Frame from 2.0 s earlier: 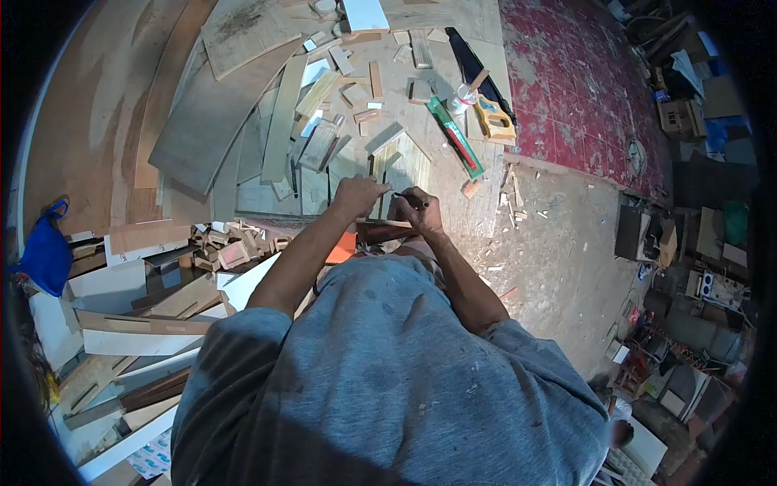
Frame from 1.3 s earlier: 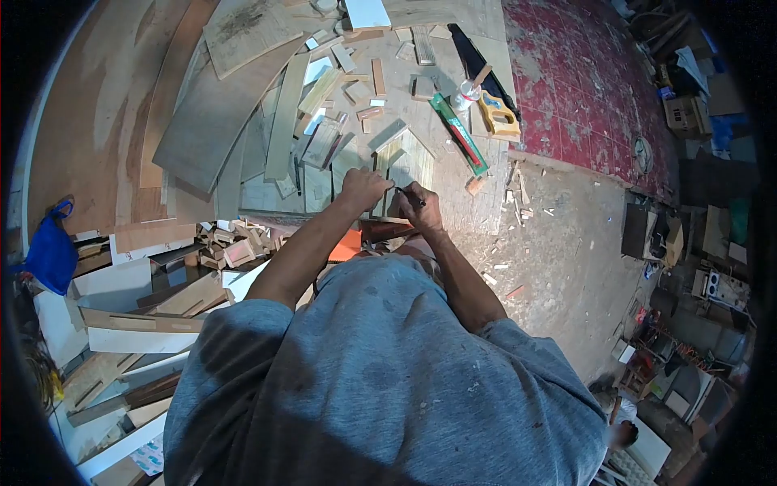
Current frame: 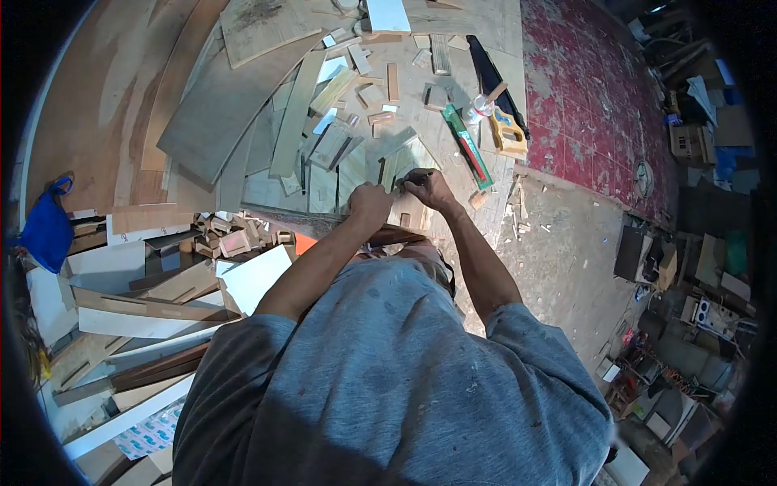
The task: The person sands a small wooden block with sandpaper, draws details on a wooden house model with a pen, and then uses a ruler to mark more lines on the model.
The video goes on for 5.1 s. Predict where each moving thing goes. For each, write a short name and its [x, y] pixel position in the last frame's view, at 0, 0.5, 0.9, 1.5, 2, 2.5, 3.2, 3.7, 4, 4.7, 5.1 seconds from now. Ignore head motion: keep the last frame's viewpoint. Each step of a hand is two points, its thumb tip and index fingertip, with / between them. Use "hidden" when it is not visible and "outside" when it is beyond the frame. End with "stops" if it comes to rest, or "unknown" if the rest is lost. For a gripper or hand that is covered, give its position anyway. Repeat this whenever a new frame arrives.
black pen: [418, 175] [417, 172] [422, 170] [409, 172] [404, 173] [387, 167] [386, 172] [389, 174] [392, 177] [397, 161] [395, 165]
left hand: [380, 203]/[394, 191] [383, 203]/[395, 191] [383, 204]/[395, 191] [388, 207]/[393, 198] [398, 214]/[397, 209] [400, 217]/[401, 200] stops
right hand: [404, 185]/[403, 182] [405, 181]/[407, 181] [407, 181]/[405, 183] [406, 185]/[402, 167] [399, 184]/[394, 168] [388, 184]/[391, 182] [391, 188]/[391, 184] [390, 185]/[393, 184] [391, 191]/[396, 188] [393, 177]/[393, 175] [394, 180]/[393, 178]

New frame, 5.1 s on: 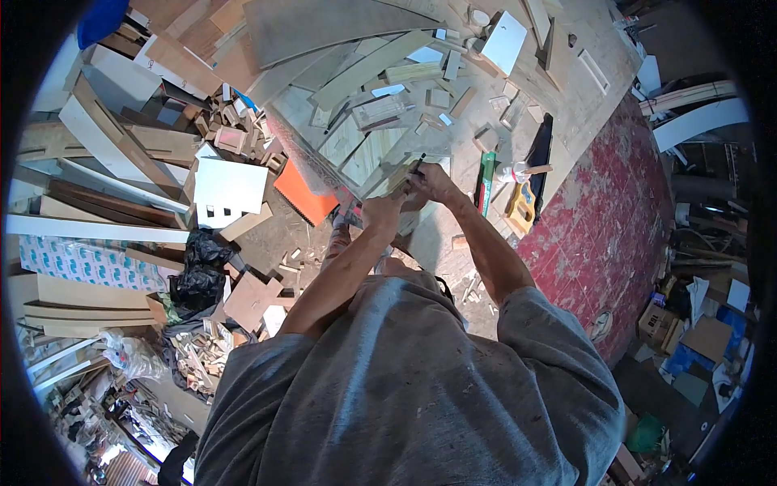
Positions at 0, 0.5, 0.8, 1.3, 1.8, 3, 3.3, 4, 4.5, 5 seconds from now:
black pen: [418, 165] [415, 167] [413, 168] [420, 164] [410, 169] [422, 168] [460, 174] [419, 197] [422, 203] [419, 203]
left hand: [389, 210]/[401, 198] [391, 209]/[400, 199] [390, 211]/[401, 200] [388, 211]/[401, 199] [390, 212]/[397, 201] [388, 212]/[399, 195] [386, 216]/[403, 193] [379, 195]/[404, 185] [373, 199]/[398, 194] [371, 200]/[397, 193]
right hand: [408, 176]/[409, 174] [405, 178]/[408, 177] [405, 178]/[407, 177] [408, 176]/[410, 174] [401, 183]/[405, 182] [411, 177]/[411, 177] [443, 171]/[440, 166] [411, 199]/[419, 183] [415, 200]/[423, 191] [410, 206]/[422, 190]

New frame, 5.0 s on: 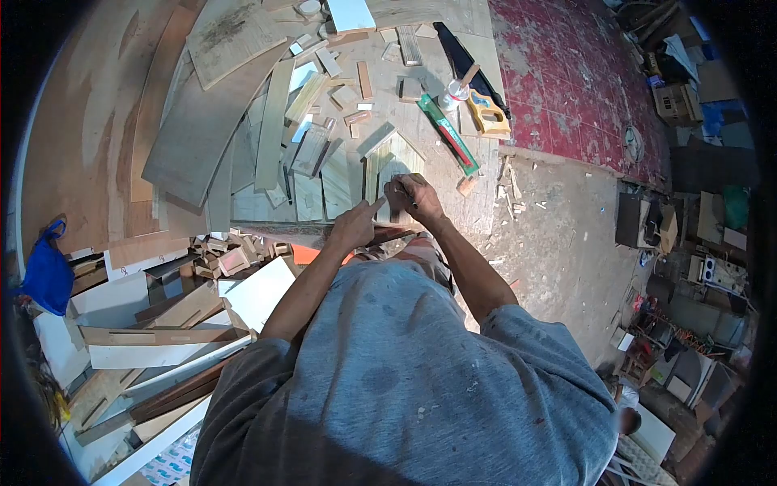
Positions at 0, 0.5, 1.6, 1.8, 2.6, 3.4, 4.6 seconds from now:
black pen: [404, 190] [404, 190] [406, 180] [406, 179] [433, 172] [412, 166] [415, 167]
left hand: [367, 222]/[382, 198] [377, 217]/[390, 192] stops
right hand: [400, 198]/[396, 178] [398, 199]/[395, 181] [401, 196]/[398, 186] [402, 196]/[399, 186] [424, 170]/[419, 166] [399, 176]/[397, 177] [400, 178]/[398, 180]

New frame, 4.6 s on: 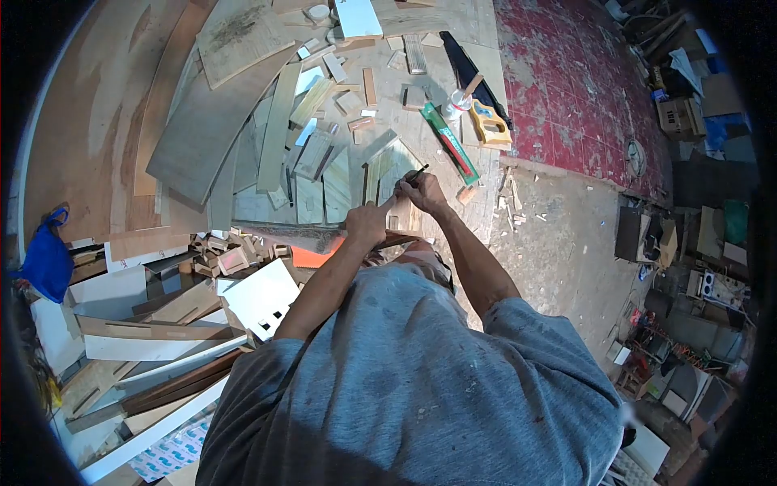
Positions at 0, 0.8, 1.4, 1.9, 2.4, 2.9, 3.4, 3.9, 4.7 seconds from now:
black pen: [415, 175] [422, 192] [421, 192] [414, 211] [413, 212] [411, 206] [385, 165] [379, 173] [381, 177]
left hand: [380, 229]/[396, 197] [378, 233]/[396, 197] [373, 231]/[396, 193] [369, 213]/[396, 195] [366, 209]/[395, 196] [370, 216]/[395, 196] [390, 223]/[395, 195] [394, 213]/[395, 211] [396, 219]/[397, 216]
right hand: [401, 185]/[399, 187] [405, 195]/[404, 195] [407, 192]/[405, 194] [404, 210]/[406, 210] [402, 208]/[405, 213] [406, 206]/[406, 206] [385, 185]/[392, 181] [385, 192]/[390, 189] [386, 189]/[388, 187]

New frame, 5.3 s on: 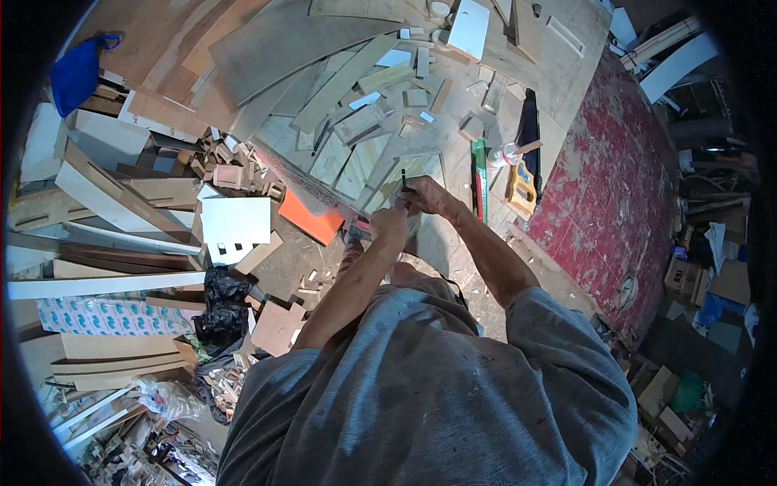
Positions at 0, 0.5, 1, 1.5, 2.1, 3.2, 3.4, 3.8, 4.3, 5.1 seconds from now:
black pen: [404, 182] [410, 175] [411, 173] [416, 171] [443, 173] [426, 215] [427, 213] [424, 216] [394, 224] [399, 209]
left hand: [399, 219]/[398, 216] [397, 219]/[400, 212] [399, 218]/[400, 212] [396, 220]/[404, 210] [388, 224]/[407, 204] [372, 205]/[408, 200] [371, 203]/[407, 200] [374, 200]/[407, 200] [382, 189]/[409, 200] [383, 187]/[412, 200]
right hand: [402, 194]/[402, 199] [405, 189]/[404, 193] [405, 191]/[405, 190] [409, 185]/[411, 187] [426, 180]/[424, 181] [417, 208]/[420, 204] [419, 207]/[421, 204] [415, 212]/[417, 207] [394, 221]/[399, 212] [390, 212]/[401, 202]

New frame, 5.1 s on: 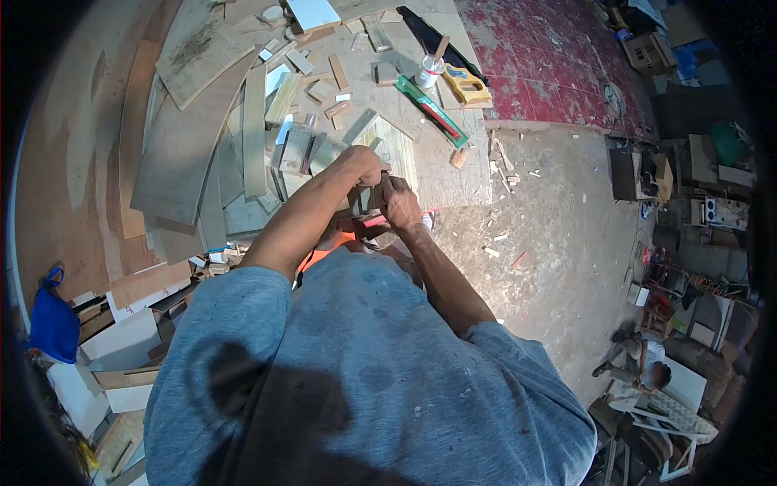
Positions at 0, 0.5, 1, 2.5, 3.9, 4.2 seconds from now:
black pen: [387, 185] [387, 183] [413, 179] [408, 143] [374, 153] [373, 150]
left hand: [359, 179]/[390, 169] [357, 181]/[389, 170] [355, 186]/[387, 170] [398, 194]/[391, 188] [404, 191]/[395, 185] [403, 193]/[396, 183]
right hand: [382, 193]/[384, 178] [385, 193]/[386, 177] [396, 178]/[394, 179] [397, 148]/[396, 147] [381, 169]/[377, 166] [379, 165]/[375, 161]

